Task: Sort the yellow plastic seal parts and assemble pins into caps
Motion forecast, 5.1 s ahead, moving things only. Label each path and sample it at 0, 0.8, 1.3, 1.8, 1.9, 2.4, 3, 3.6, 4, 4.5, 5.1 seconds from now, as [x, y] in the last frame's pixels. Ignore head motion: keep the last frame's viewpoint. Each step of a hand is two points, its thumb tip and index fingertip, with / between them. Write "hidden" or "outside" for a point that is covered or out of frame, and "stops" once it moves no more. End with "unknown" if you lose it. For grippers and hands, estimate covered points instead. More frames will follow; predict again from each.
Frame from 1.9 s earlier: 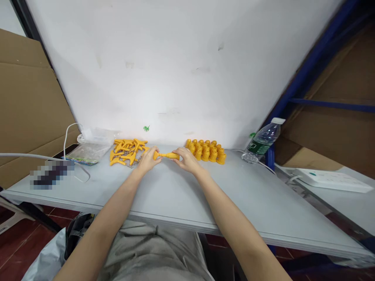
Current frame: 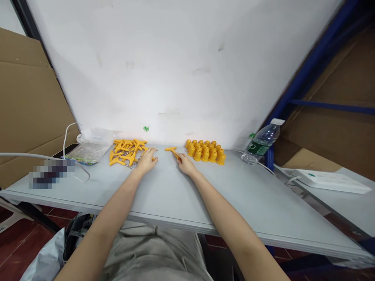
yellow T-handle pin with cap: [174, 152] [173, 146] [184, 148] stops
yellow plastic cap: [197, 155] [197, 155] [197, 155] [197, 155] [198, 155] [198, 154] [177, 156] [177, 157] stops
yellow T-handle spiral pin: hidden hidden hidden hidden hidden hidden hidden hidden [140, 146] [144, 140] [152, 149]
left hand: [156, 157]/[158, 151] [158, 159]/[160, 153] [159, 160]/[161, 156] [159, 160]/[161, 156] [158, 160]/[161, 156] [158, 160]/[161, 156] [160, 163]/[161, 164] [160, 165]/[161, 166] [152, 162]/[156, 157] [146, 144]/[142, 138] [150, 146]/[147, 146]
right hand: [178, 161]/[174, 153] [176, 152]/[174, 148] [186, 154]/[184, 149] [193, 153]/[192, 144] [195, 153]/[193, 146] [197, 153]/[195, 151] [175, 158]/[174, 153] [172, 160]/[177, 159] [173, 160]/[176, 160] [172, 160]/[176, 160] [175, 160]/[172, 155]

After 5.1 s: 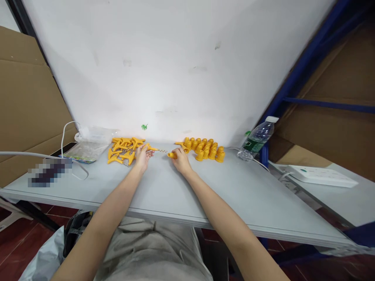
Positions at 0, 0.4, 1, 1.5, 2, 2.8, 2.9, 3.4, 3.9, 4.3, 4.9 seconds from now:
yellow T-handle spiral pin: [150, 148] [150, 148] [157, 150] [153, 151] [154, 150] stops
left hand: [148, 144]/[145, 144] [147, 146]/[144, 144] [157, 155]/[160, 147] [151, 159]/[155, 151] [152, 157]/[157, 150] [154, 156]/[158, 148] [155, 155]/[158, 148] [159, 152]/[157, 144] stops
right hand: [173, 157]/[170, 153] [172, 155]/[167, 149] [173, 155]/[168, 147] [168, 156]/[169, 150] [173, 148]/[171, 157] [173, 153]/[172, 145] [173, 152]/[171, 146] [173, 150]/[171, 148] [173, 148]/[171, 151] stops

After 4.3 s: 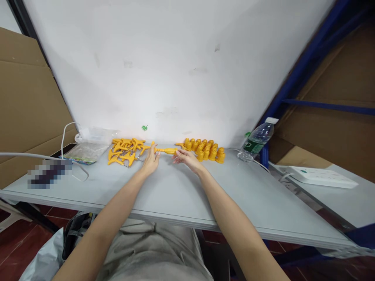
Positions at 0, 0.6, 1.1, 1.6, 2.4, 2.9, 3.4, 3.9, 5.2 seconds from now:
yellow plastic cap: [171, 151] [170, 150] [170, 149] [170, 150] [170, 150] [170, 150] [170, 151] [171, 152] [179, 149]
yellow T-handle spiral pin: [156, 149] [155, 149] [155, 148] [155, 148] [155, 148] [155, 149] [155, 149] [156, 149] [178, 143]
right hand: [174, 151]/[172, 154] [174, 148]/[172, 154] [173, 150]/[171, 147] [172, 149]/[172, 149] [173, 146]/[174, 153] [173, 149]/[173, 151] [173, 147]/[175, 153] [174, 146]/[176, 153] [180, 152]/[178, 148]

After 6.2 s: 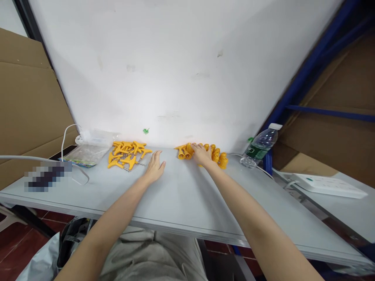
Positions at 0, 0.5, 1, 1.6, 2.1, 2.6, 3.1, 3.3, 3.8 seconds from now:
yellow plastic cap: [190, 148] [189, 148] [189, 147] [178, 162] [178, 163] [177, 163] [177, 162] [175, 162] [171, 159]
yellow T-handle spiral pin: hidden hidden hidden [115, 162] [115, 162] [116, 159] [137, 139] [147, 147] [150, 153]
left hand: [163, 161]/[162, 151] [164, 162]/[163, 152] [165, 165]/[165, 153] [165, 174]/[169, 170] [151, 165]/[155, 162] [132, 163]/[135, 159] [139, 139]/[138, 135] [148, 143]/[143, 141] [150, 149]/[145, 148]
right hand: [197, 154]/[189, 146] [196, 153]/[191, 153] [193, 147]/[190, 142] [174, 166]/[178, 165] [174, 167]/[178, 165] [174, 167]/[177, 165] [172, 167]/[176, 166] [171, 167]/[174, 166] [172, 162]/[170, 158]

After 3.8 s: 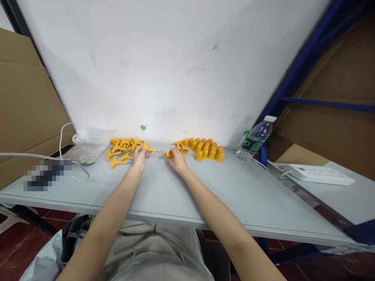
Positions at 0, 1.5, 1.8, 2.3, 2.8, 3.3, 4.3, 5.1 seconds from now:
yellow T-handle spiral pin: [148, 149] [154, 151] [156, 150] [157, 151] [156, 151] [155, 149] [153, 149] [174, 144]
left hand: [148, 146]/[143, 144] [154, 156]/[158, 146] [157, 156]/[160, 149] [158, 155]/[159, 151] [157, 154]/[159, 150] [159, 152]/[157, 147] [156, 150]/[152, 142] [159, 154]/[157, 146]
right hand: [170, 158]/[168, 154] [171, 153]/[171, 150] [175, 145]/[176, 157] [175, 146]/[177, 156] [174, 150]/[172, 146] [172, 150]/[169, 147] [166, 148]/[168, 149] [173, 152]/[168, 150]

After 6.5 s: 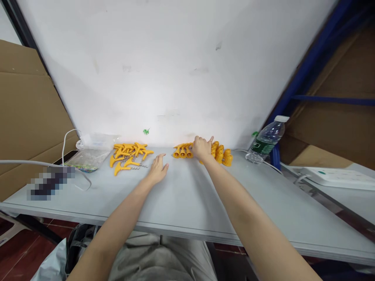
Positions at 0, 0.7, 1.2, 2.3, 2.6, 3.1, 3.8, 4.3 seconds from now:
yellow plastic cap: [196, 146] [189, 162] [188, 163] [181, 161] [179, 161] [180, 158] [172, 159] [173, 157]
yellow T-handle spiral pin: [114, 160] [114, 160] [114, 160] [116, 159] [117, 159] [152, 151] [155, 156] [156, 155]
left hand: [167, 164]/[166, 155] [171, 154]/[169, 149] [178, 155]/[181, 155] [122, 171]/[123, 168] [115, 169]/[120, 166] [149, 154]/[152, 149] [153, 159]/[156, 154] [155, 158]/[158, 155]
right hand: [196, 144]/[195, 142] [185, 166]/[187, 165] [184, 167]/[187, 166] unknown

